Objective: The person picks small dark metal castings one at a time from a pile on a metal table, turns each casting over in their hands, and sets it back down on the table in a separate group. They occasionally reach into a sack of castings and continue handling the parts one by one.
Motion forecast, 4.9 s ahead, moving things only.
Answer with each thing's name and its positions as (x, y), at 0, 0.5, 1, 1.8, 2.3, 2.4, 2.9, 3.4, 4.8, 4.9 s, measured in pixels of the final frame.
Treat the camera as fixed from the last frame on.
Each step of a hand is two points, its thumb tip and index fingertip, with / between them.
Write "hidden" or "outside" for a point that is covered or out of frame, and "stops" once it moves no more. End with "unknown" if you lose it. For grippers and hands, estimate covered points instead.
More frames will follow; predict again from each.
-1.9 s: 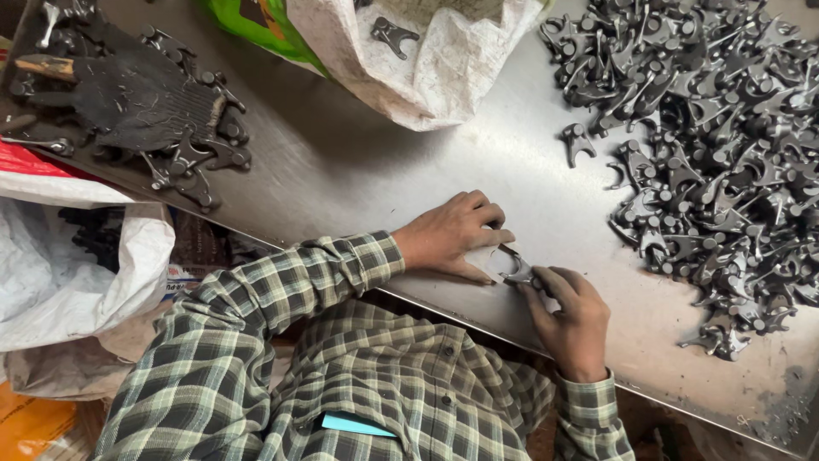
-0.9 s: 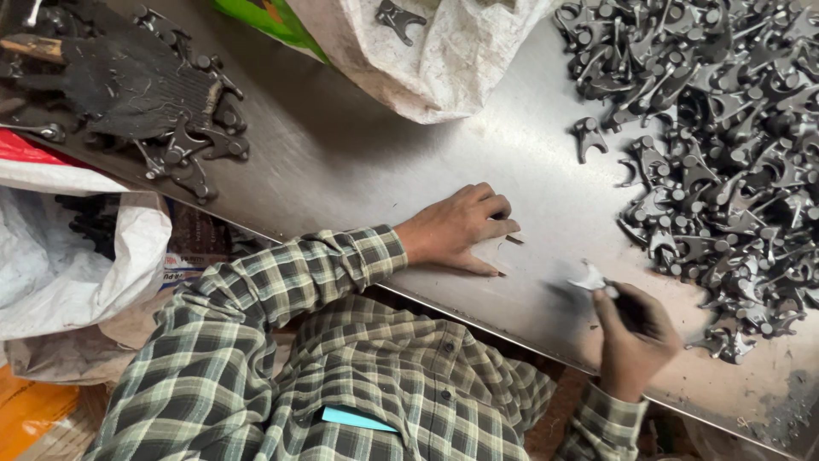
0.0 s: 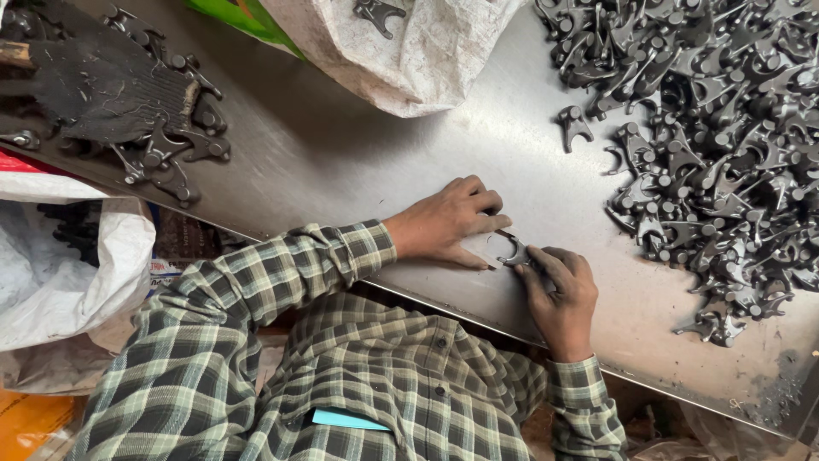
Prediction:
dark forked metal casting: (520, 255) (523, 260) (519, 270) (497, 281) (513, 282) (519, 279) (528, 260) (521, 265) hidden hidden
left hand: (482, 271)/(507, 221) (483, 273)/(507, 225) (481, 279)/(507, 230) (478, 274)/(499, 230) (477, 274)/(499, 227) (477, 274)/(499, 228) (479, 275)/(499, 226) (481, 276)/(500, 227) (511, 266)/(528, 218) (509, 271)/(527, 224)
right hand: (522, 266)/(533, 248) (518, 265)/(535, 251) (519, 280)/(540, 274) (501, 307)/(504, 307) (510, 295)/(533, 289) (519, 292)/(544, 278) (525, 279)/(549, 257) (520, 277)/(533, 257) (439, 223)/(441, 177) (468, 202)/(473, 167)

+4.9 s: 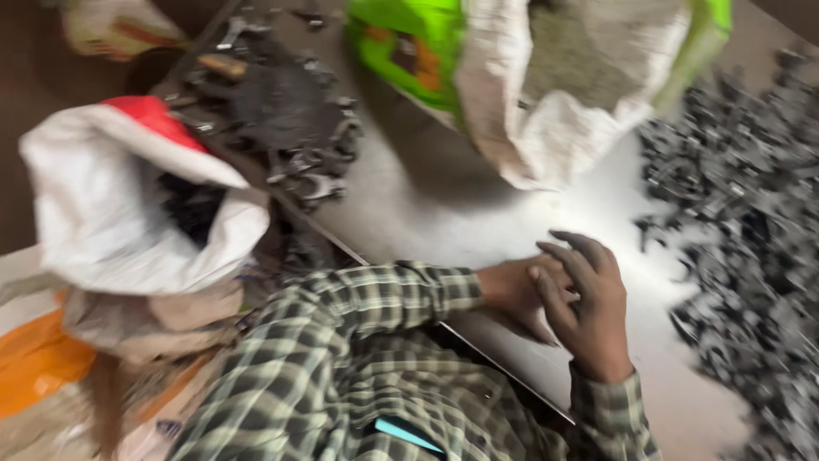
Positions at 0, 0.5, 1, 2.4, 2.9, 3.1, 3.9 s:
dark forked metal casting: hidden hidden hidden (612, 356) (573, 348) (559, 340) hidden
dark forked metal casting: hidden hidden hidden hidden (625, 340) (625, 340) (594, 347)
left hand: (554, 349)/(580, 309) (536, 343)/(562, 307) (525, 338)/(553, 300) (527, 344)/(553, 303) (525, 346)/(555, 304) (523, 345)/(554, 307) (525, 347)/(553, 311)
right hand: (538, 272)/(550, 242) (621, 109)/(675, 83) (579, 177)/(608, 160) (600, 367)/(637, 349) (568, 358)/(585, 344) (558, 352)/(574, 337) (576, 354)/(600, 347)

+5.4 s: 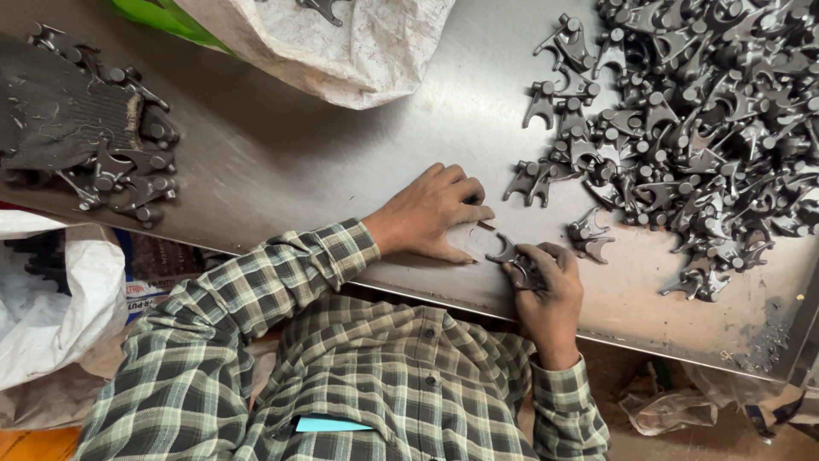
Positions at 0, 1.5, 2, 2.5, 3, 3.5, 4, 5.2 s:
flat notched metal gauge plate: (465, 238) hidden (457, 227) (457, 227) (457, 227) (457, 227) (457, 227) (448, 230)
dark forked metal casting: (586, 228) (586, 228) (586, 228) (586, 228) (586, 228) (586, 228) (586, 228) (547, 230)
left hand: (467, 263)/(486, 216) (524, 306)/(499, 282) outside outside outside (490, 451)/outside (418, 269)/(462, 263) (439, 255)/(449, 211)
right hand: (509, 265)/(524, 245) (522, 263)/(540, 235) (510, 256)/(540, 235) (506, 256)/(538, 234) (498, 256)/(530, 236) (500, 255)/(532, 235) (499, 257)/(531, 236) (518, 240)/(540, 228)

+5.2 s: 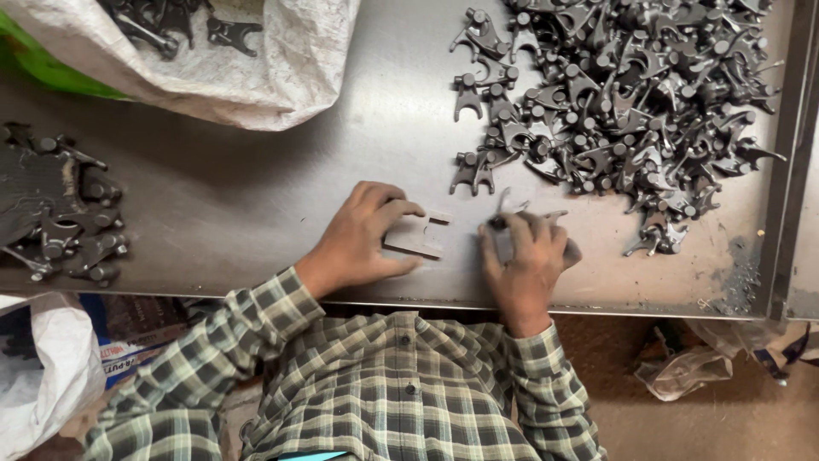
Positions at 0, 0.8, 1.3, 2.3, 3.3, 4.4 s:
flat notched metal gauge plate: (415, 234) (425, 237) (420, 239) (388, 220) stops
dark forked metal casting: (507, 215) (468, 241) hidden hidden hidden hidden
dark forked metal casting: (549, 222) (549, 222) (544, 233) (448, 237) (449, 230) hidden
dark forked metal casting: (482, 173) (482, 173) (482, 173) (482, 173) (482, 173) (472, 155)
left hand: (411, 260)/(412, 216) (429, 264)/(442, 210) (423, 262)/(434, 211) (388, 241)/(401, 195) (378, 234)/(408, 241) (385, 240)/(405, 200)
right hand: (486, 230)/(504, 214) (471, 252)/(480, 231) (526, 243)/(533, 218) (430, 249)/(442, 224) (433, 241)/(445, 218) (414, 163)/(418, 142)

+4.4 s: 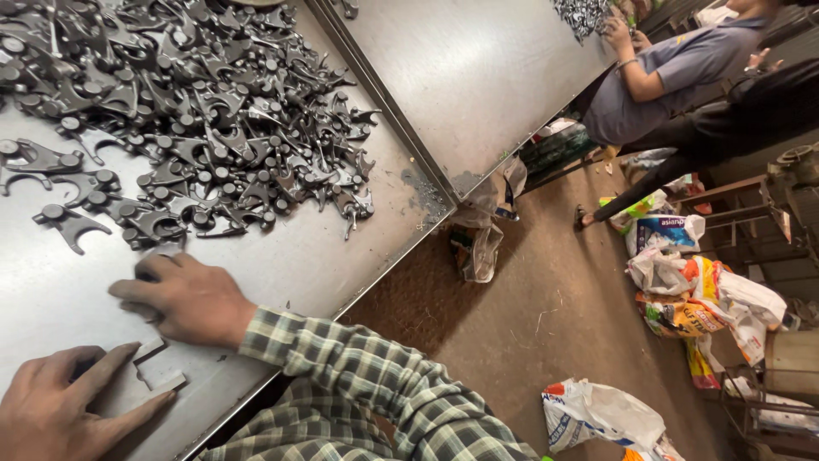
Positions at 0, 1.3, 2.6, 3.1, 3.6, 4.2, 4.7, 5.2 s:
flat notched metal gauge plate: (138, 378) (150, 384) (163, 389) (166, 381) (160, 378) (151, 386) (133, 375) (133, 375)
dark forked metal casting: (150, 270) (225, 341) hidden hidden hidden hidden hidden hidden
dark forked metal casting: (137, 295) (137, 295) (137, 295) (294, 259) (245, 309) (270, 274) hidden hidden
left hand: (163, 397)/(148, 344) (196, 383)/(159, 340) (235, 355)/(197, 310) (236, 357)/(200, 314) (232, 359)/(191, 312) (221, 365)/(183, 320) (165, 382)/(134, 331) (170, 384)/(135, 325)
right hand: (115, 309)/(102, 288) (239, 343)/(234, 319) outside (306, 256)/(287, 248) (258, 313)/(248, 294) (261, 282)/(248, 271) (200, 228)/(194, 181) (222, 228)/(213, 203)

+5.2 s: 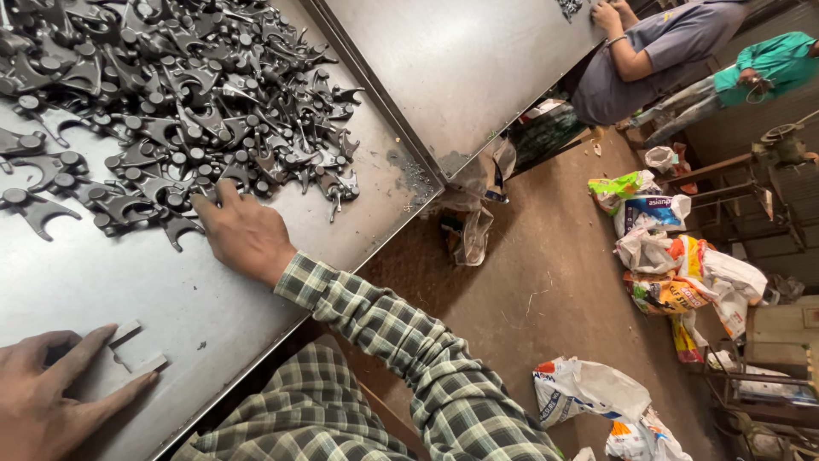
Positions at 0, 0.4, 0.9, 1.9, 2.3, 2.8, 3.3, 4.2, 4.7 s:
flat notched metal gauge plate: (115, 361) (115, 361) (115, 361) (115, 361) (115, 361) (115, 361) (115, 361) (115, 361) (164, 351)
dark forked metal casting: hidden (218, 209) (209, 235) (223, 235) (223, 235) (223, 235) (223, 235) (223, 235) (235, 226)
left hand: (155, 373)/(115, 314) (154, 373)/(114, 321) (153, 379)/(116, 319) (161, 376)/(142, 316) (156, 374)/(146, 310) (146, 324)/(136, 303) outside/(125, 427) (227, 446)/(180, 333) (195, 366)/(150, 315)
right hand: (202, 213)/(191, 188) (218, 235)/(209, 214) (218, 279)/(207, 247) (194, 290)/(188, 270) (192, 289)/(184, 276) (189, 291)/(182, 279) (204, 291)/(198, 277) (297, 232)/(289, 214) (240, 234)/(251, 208)

